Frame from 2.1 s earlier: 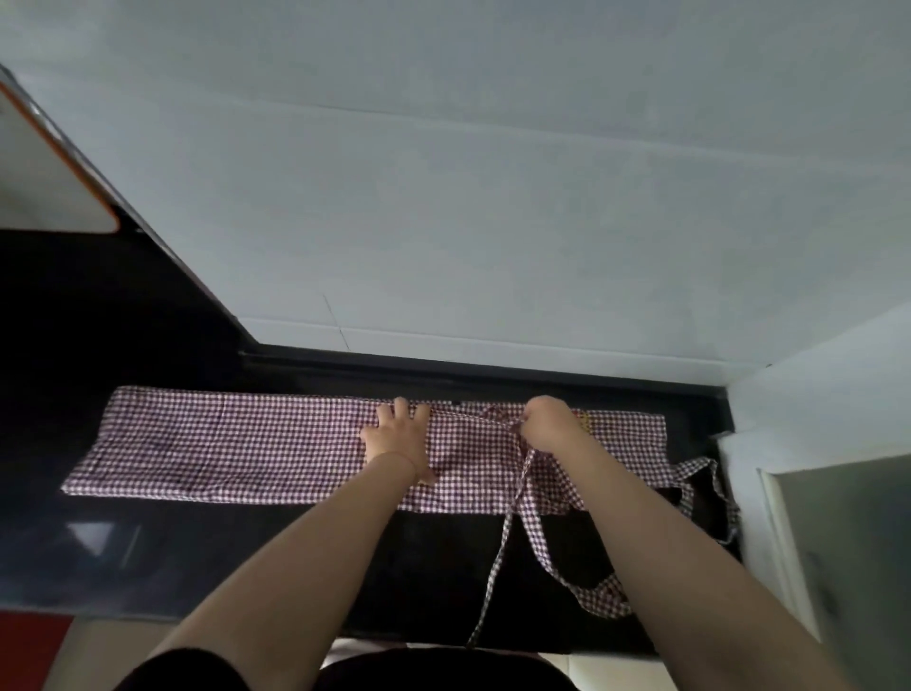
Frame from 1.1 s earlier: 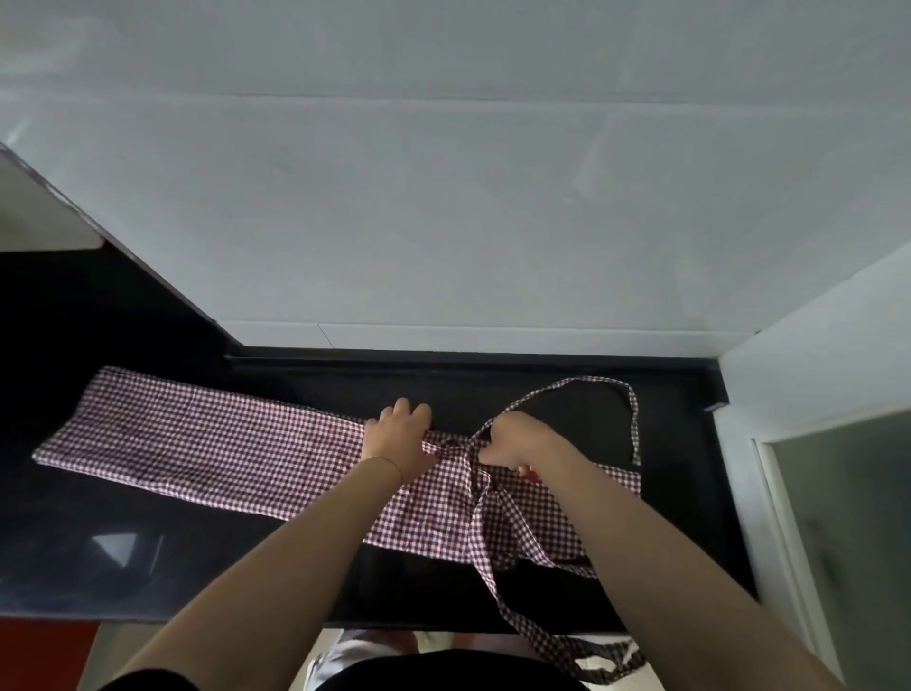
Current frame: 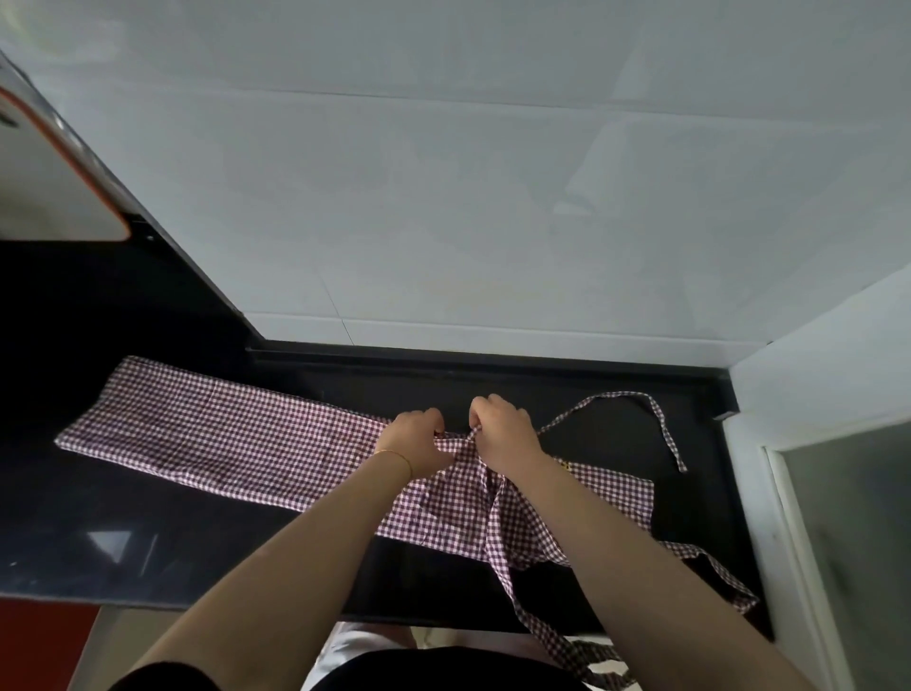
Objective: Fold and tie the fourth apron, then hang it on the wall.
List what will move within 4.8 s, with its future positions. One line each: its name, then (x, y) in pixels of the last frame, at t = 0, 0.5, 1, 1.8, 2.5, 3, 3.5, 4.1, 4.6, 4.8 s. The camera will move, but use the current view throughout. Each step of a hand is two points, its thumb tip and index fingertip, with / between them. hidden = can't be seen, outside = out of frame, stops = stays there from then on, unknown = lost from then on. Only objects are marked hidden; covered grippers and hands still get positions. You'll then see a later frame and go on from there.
red and white checkered apron: (434, 494) (425, 500) (428, 490) (426, 488) (396, 488) (408, 487) (415, 486) (410, 482) (407, 487) (407, 456)
left hand: (450, 451)/(442, 427) (449, 484)/(436, 409) (412, 524)/(424, 414) (415, 528)/(424, 417) (385, 489)/(384, 425) (385, 512)/(384, 424) (403, 506)/(386, 419) (395, 450)/(400, 416) (427, 438)/(417, 435) (407, 427)/(402, 417)
right hand: (479, 427)/(471, 423) (472, 419)/(474, 432) (449, 431)/(449, 427) (494, 405)/(490, 396) (442, 461)/(441, 466) (569, 386)/(569, 390) (450, 440)/(471, 439) (462, 418)/(465, 409) (445, 420)/(447, 419) (467, 419)/(464, 415)

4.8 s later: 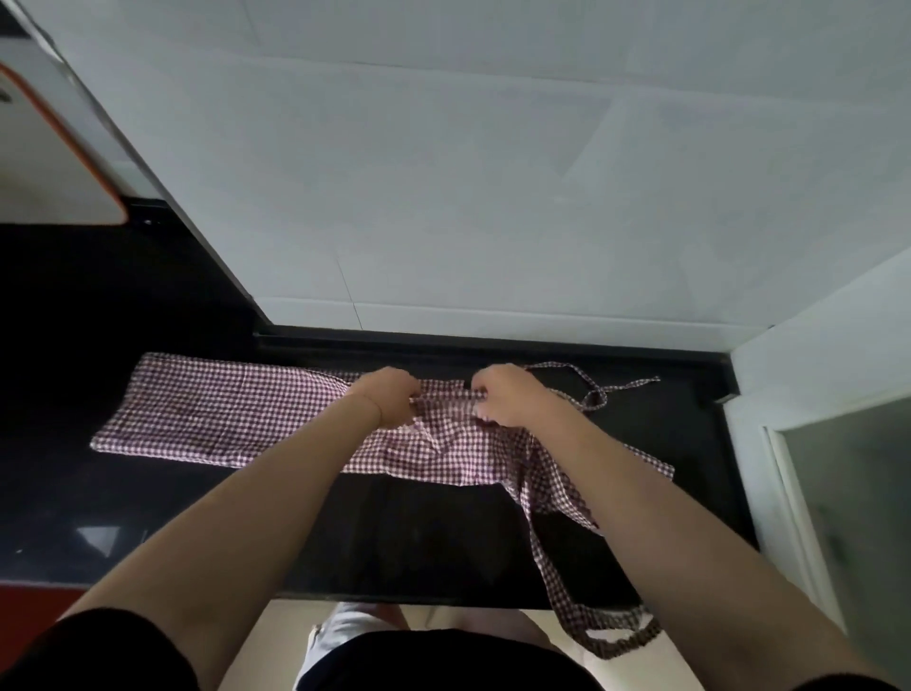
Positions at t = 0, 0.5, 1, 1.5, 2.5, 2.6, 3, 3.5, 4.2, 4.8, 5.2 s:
red and white checkered apron: (420, 439) (419, 487) (442, 491) (455, 485) (450, 488) (450, 487) (446, 488) (429, 501) (430, 496) (419, 493) (341, 454)
left hand: (419, 410)/(413, 402) (401, 438)/(398, 429) (462, 480)/(478, 414) (474, 441)/(472, 407) (461, 444)/(458, 412) (460, 446)/(456, 413) (462, 437)/(453, 411) (456, 495)/(431, 440) (451, 434)/(448, 430) (449, 454)/(431, 422) (417, 482)/(412, 394)
right hand: (480, 401)/(476, 398) (505, 463)/(508, 464) (508, 449)/(513, 407) (562, 380)/(563, 365) (526, 354)/(520, 353) (543, 336)/(538, 331) (620, 339)/(638, 329) (666, 378)/(687, 372) (518, 416)/(505, 397) (487, 383)/(486, 375) (447, 469)/(456, 456)

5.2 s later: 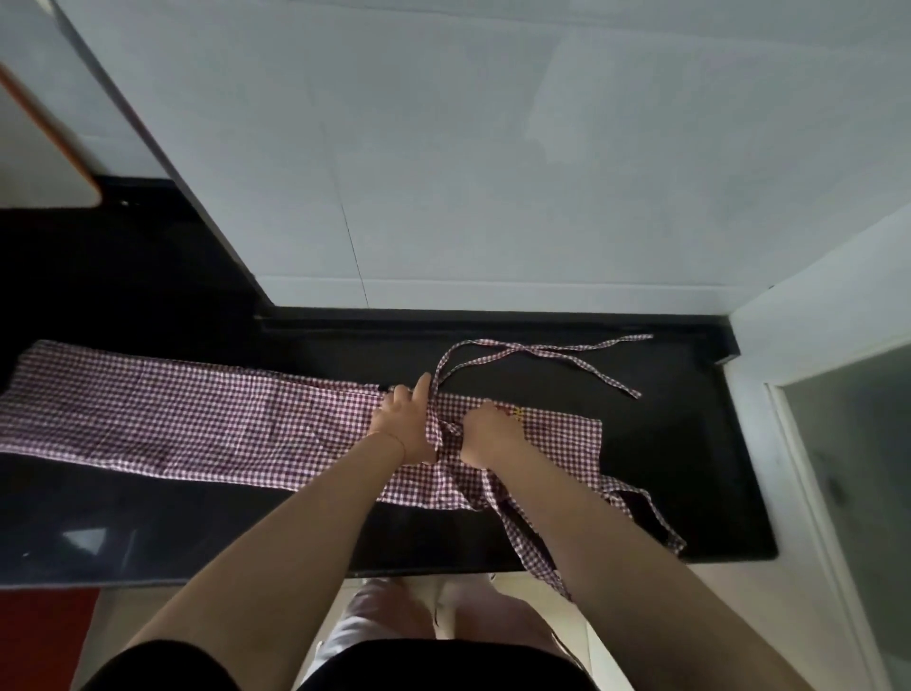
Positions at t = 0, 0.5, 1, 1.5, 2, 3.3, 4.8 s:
red and white checkered apron: (356, 435) (341, 427) (390, 432) (405, 433) (416, 436) (318, 434) (300, 432)
left hand: (434, 458)/(423, 371) (429, 434)/(402, 366) (502, 473)/(493, 386) (552, 440)/(527, 394) (566, 438)/(565, 411) (453, 456)/(456, 429) (438, 444)/(436, 399)
right hand: (463, 444)/(470, 430) (594, 430)/(597, 422) (651, 428)/(648, 422) (665, 461)/(668, 419) (620, 455)/(611, 406) (469, 433)/(475, 410) (453, 433)/(465, 385)

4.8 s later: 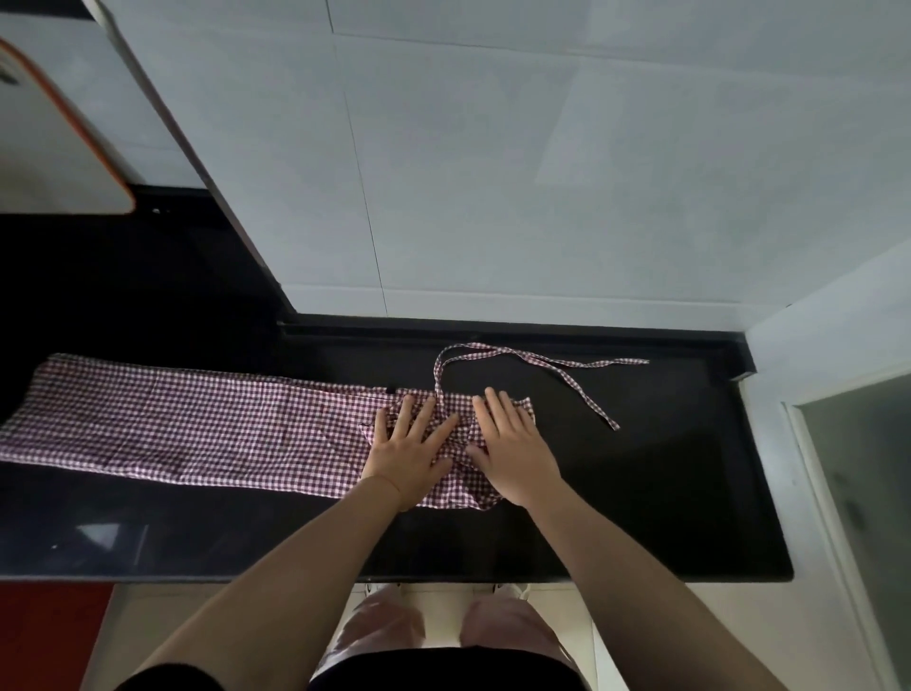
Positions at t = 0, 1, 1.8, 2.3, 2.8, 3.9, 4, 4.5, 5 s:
red and white checkered apron: (320, 436) (381, 441) (378, 437) (368, 437) (354, 436) (532, 440) (539, 440) (559, 438) (544, 442)
left hand: (453, 452)/(452, 407) (530, 452)/(505, 401) (123, 447)/(76, 426) (137, 421)/(148, 426) (138, 399)/(149, 375) (524, 421)/(514, 378) (534, 429)/(522, 384) (570, 440)/(546, 393) (520, 430)/(505, 396)
right hand: (468, 441)/(480, 394) (573, 419)/(607, 396) (209, 472)/(208, 398) (246, 484)/(231, 397) (207, 431)/(228, 403) (617, 411)/(611, 428) (627, 408)/(618, 427) (645, 410)/(640, 426) (562, 439)/(558, 400)

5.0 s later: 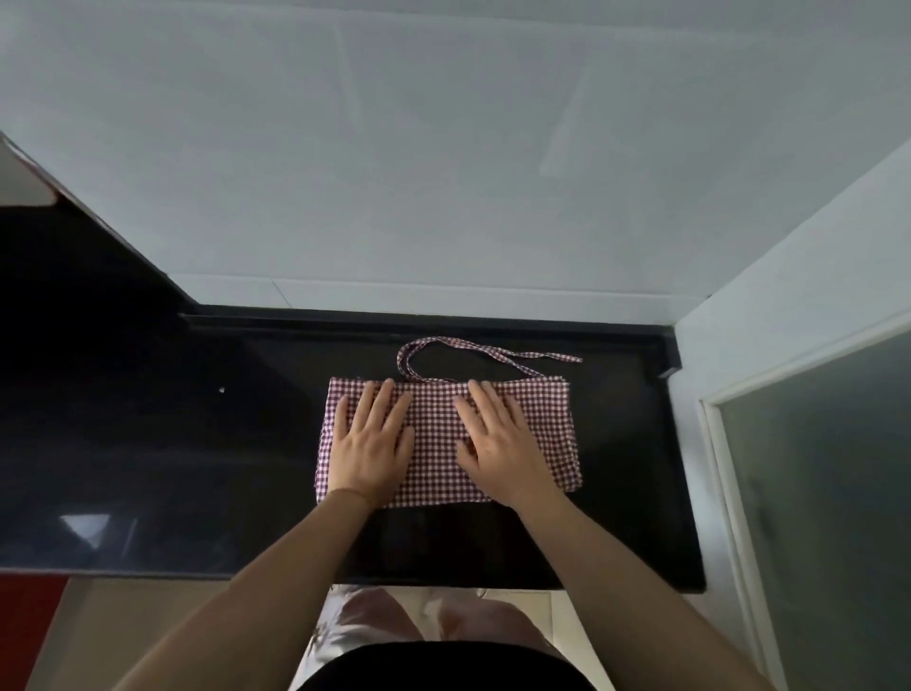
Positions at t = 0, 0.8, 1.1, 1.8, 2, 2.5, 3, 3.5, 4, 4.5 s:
red and white checkered apron: (441, 440) (443, 444) (426, 446) (452, 427) (467, 421) (462, 412) (423, 409) (425, 428) (433, 424) (421, 517)
left hand: (410, 427)/(406, 392) (329, 425)/(306, 408) (344, 431)/(326, 441) (438, 365)/(444, 389) (451, 382)/(458, 399) (410, 367)/(408, 374) (372, 448)/(382, 405) (347, 463)/(393, 413) (374, 463)/(406, 410) (343, 454)/(358, 438)
right hand: (459, 437)/(462, 396) (550, 415)/(568, 394) (426, 458)/(432, 427) (438, 372)/(440, 401) (476, 415)/(491, 414) (446, 367)/(437, 392) (405, 460)/(434, 413) (448, 488)/(470, 435) (473, 445)/(470, 437) (499, 476)/(488, 457)

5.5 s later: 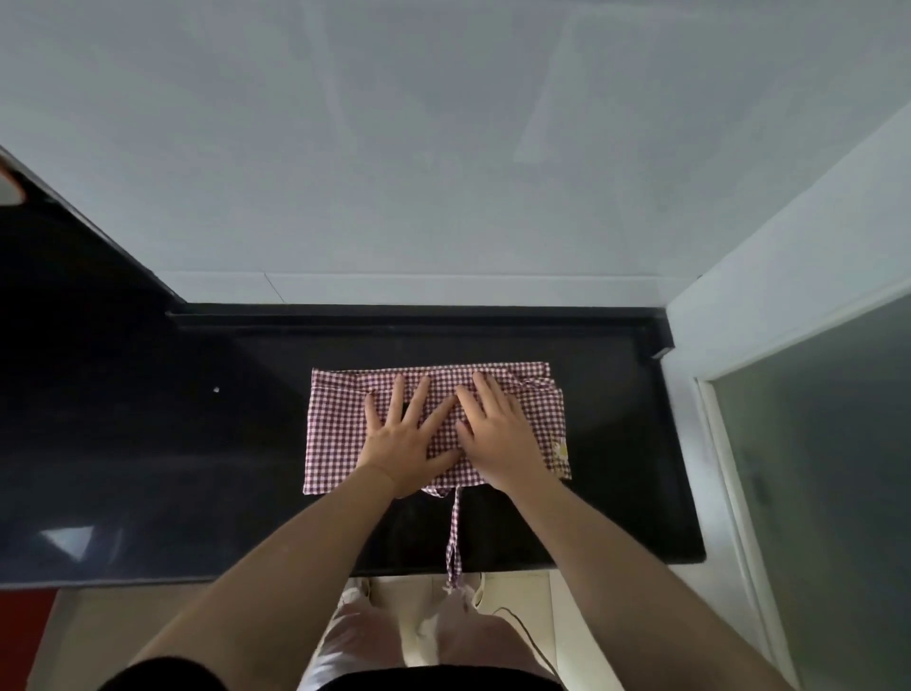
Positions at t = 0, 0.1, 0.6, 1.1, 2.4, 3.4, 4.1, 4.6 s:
red and white checkered apron: (441, 425) (452, 428) (450, 428) (437, 426) (427, 421) (429, 418) (410, 421) (411, 422)
left hand: (461, 447)/(450, 391) (462, 450)/(449, 393) (444, 396)/(430, 365) (395, 378)/(403, 372) (492, 480)/(491, 424) (405, 405)/(411, 407) (371, 408)/(374, 409) (379, 408)/(387, 406)
right hand: (461, 418)/(465, 386) (471, 424)/(482, 387) (542, 400)/(552, 395) (539, 405)/(546, 403) (535, 438)/(560, 434) (425, 463)/(465, 401) (489, 420)/(502, 417) (446, 437)/(449, 426)

